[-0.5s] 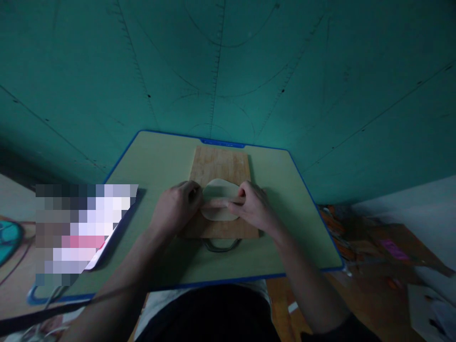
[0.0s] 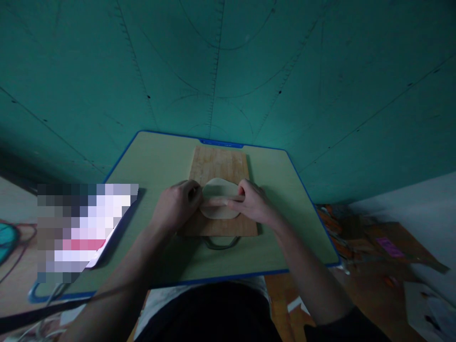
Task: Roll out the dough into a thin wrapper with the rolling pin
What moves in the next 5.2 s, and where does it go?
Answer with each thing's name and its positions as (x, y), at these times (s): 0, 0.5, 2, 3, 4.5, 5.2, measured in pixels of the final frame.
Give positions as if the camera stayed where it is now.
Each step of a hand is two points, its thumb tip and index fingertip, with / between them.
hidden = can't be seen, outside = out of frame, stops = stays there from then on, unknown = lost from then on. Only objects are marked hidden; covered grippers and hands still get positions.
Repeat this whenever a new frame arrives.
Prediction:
right hand: (225, 201)/(240, 196) (221, 202)/(237, 194) (260, 178)/(253, 181) (253, 190)/(244, 189) (246, 187)/(240, 187) (249, 197)/(240, 193)

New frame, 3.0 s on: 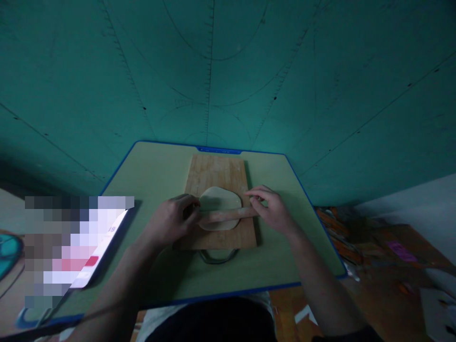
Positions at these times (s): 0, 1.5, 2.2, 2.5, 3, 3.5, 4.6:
left hand: (197, 210)/(199, 212) (198, 210)/(198, 213) (198, 210)/(198, 214) (198, 210)/(198, 214) (198, 210)/(199, 214) (199, 210)/(198, 215) (193, 200)/(193, 207)
right hand: (250, 199)/(241, 198) (244, 195)/(238, 195) (247, 206)/(238, 201) (254, 199)/(244, 196) (255, 202)/(240, 205) (253, 194)/(248, 191) unknown

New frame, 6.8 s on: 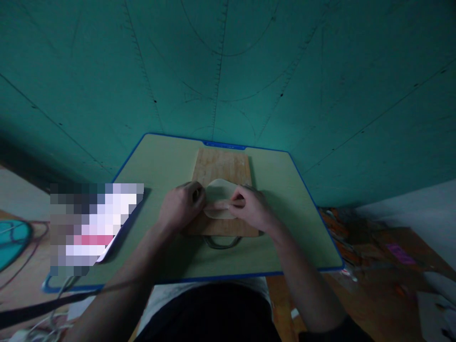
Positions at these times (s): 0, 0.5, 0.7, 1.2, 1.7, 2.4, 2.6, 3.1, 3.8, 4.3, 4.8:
wooden rolling pin: (225, 204) (225, 205) (225, 205) (225, 204) (227, 205) (226, 205) (226, 204) (228, 206) stops
left hand: (202, 192)/(201, 198) (203, 193)/(201, 199) (203, 193)/(201, 198) (203, 193)/(201, 199) (202, 193)/(200, 201) (202, 194)/(200, 201) (202, 193)/(200, 201) (206, 197)/(202, 205) (205, 198)/(201, 207) (205, 197)/(202, 206) (203, 193)/(200, 203)
right hand: (229, 206)/(234, 204) (224, 206)/(233, 203) (224, 206)/(233, 202) (218, 206)/(232, 200) (236, 192)/(234, 192) (242, 188)/(237, 188) (247, 185)/(241, 181) (243, 190)/(231, 188) (271, 192)/(267, 189) (247, 197)/(244, 190) (260, 198)/(257, 186)

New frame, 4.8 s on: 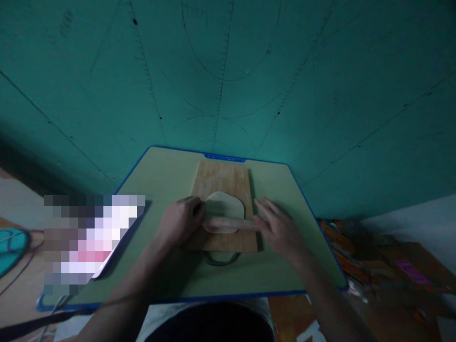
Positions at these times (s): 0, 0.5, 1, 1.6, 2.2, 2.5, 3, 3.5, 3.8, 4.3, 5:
wooden rolling pin: (228, 223) (222, 208) (221, 214) (222, 215) (214, 189) (218, 192) (218, 193) (219, 193) (220, 194) (218, 193) (220, 204)
left hand: (202, 206)/(199, 216) (199, 180)/(199, 186) (209, 200)/(204, 194) (216, 217)/(214, 203) (206, 198)/(204, 196) (208, 200)/(206, 198) (207, 200)/(206, 199) (206, 200)/(206, 198) (206, 200)/(205, 198) (208, 205)/(205, 198) (227, 247)/(239, 236)
right hand: (259, 212)/(256, 199) (238, 189)/(239, 186) (239, 202)/(238, 193) (252, 203)/(247, 191) (236, 219)/(227, 212) (234, 213)/(230, 215) (235, 218)/(230, 216) (245, 211)/(242, 198) (248, 214)/(254, 195) (263, 221)/(267, 202) (220, 175)/(219, 170)

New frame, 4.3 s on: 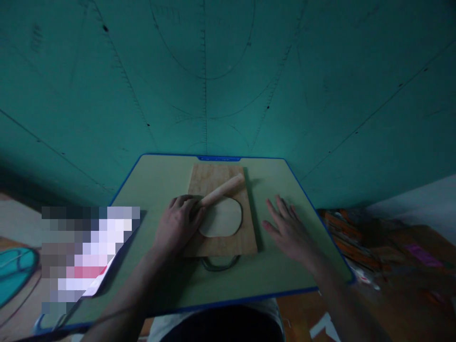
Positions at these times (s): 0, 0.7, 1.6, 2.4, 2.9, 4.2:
wooden rolling pin: (213, 196) (216, 207) (210, 221) (205, 220) (219, 214) (212, 218)
left hand: (203, 209)/(201, 203) (226, 251)/(238, 239) (214, 283)/(232, 268) (203, 263)/(216, 251) (248, 253)/(255, 244) (225, 254)/(234, 236)
right hand: (261, 220)/(265, 200) (214, 177)/(213, 173) (185, 188)/(186, 185) (182, 185)/(184, 178) (207, 186)/(205, 176) (194, 192)/(194, 180)

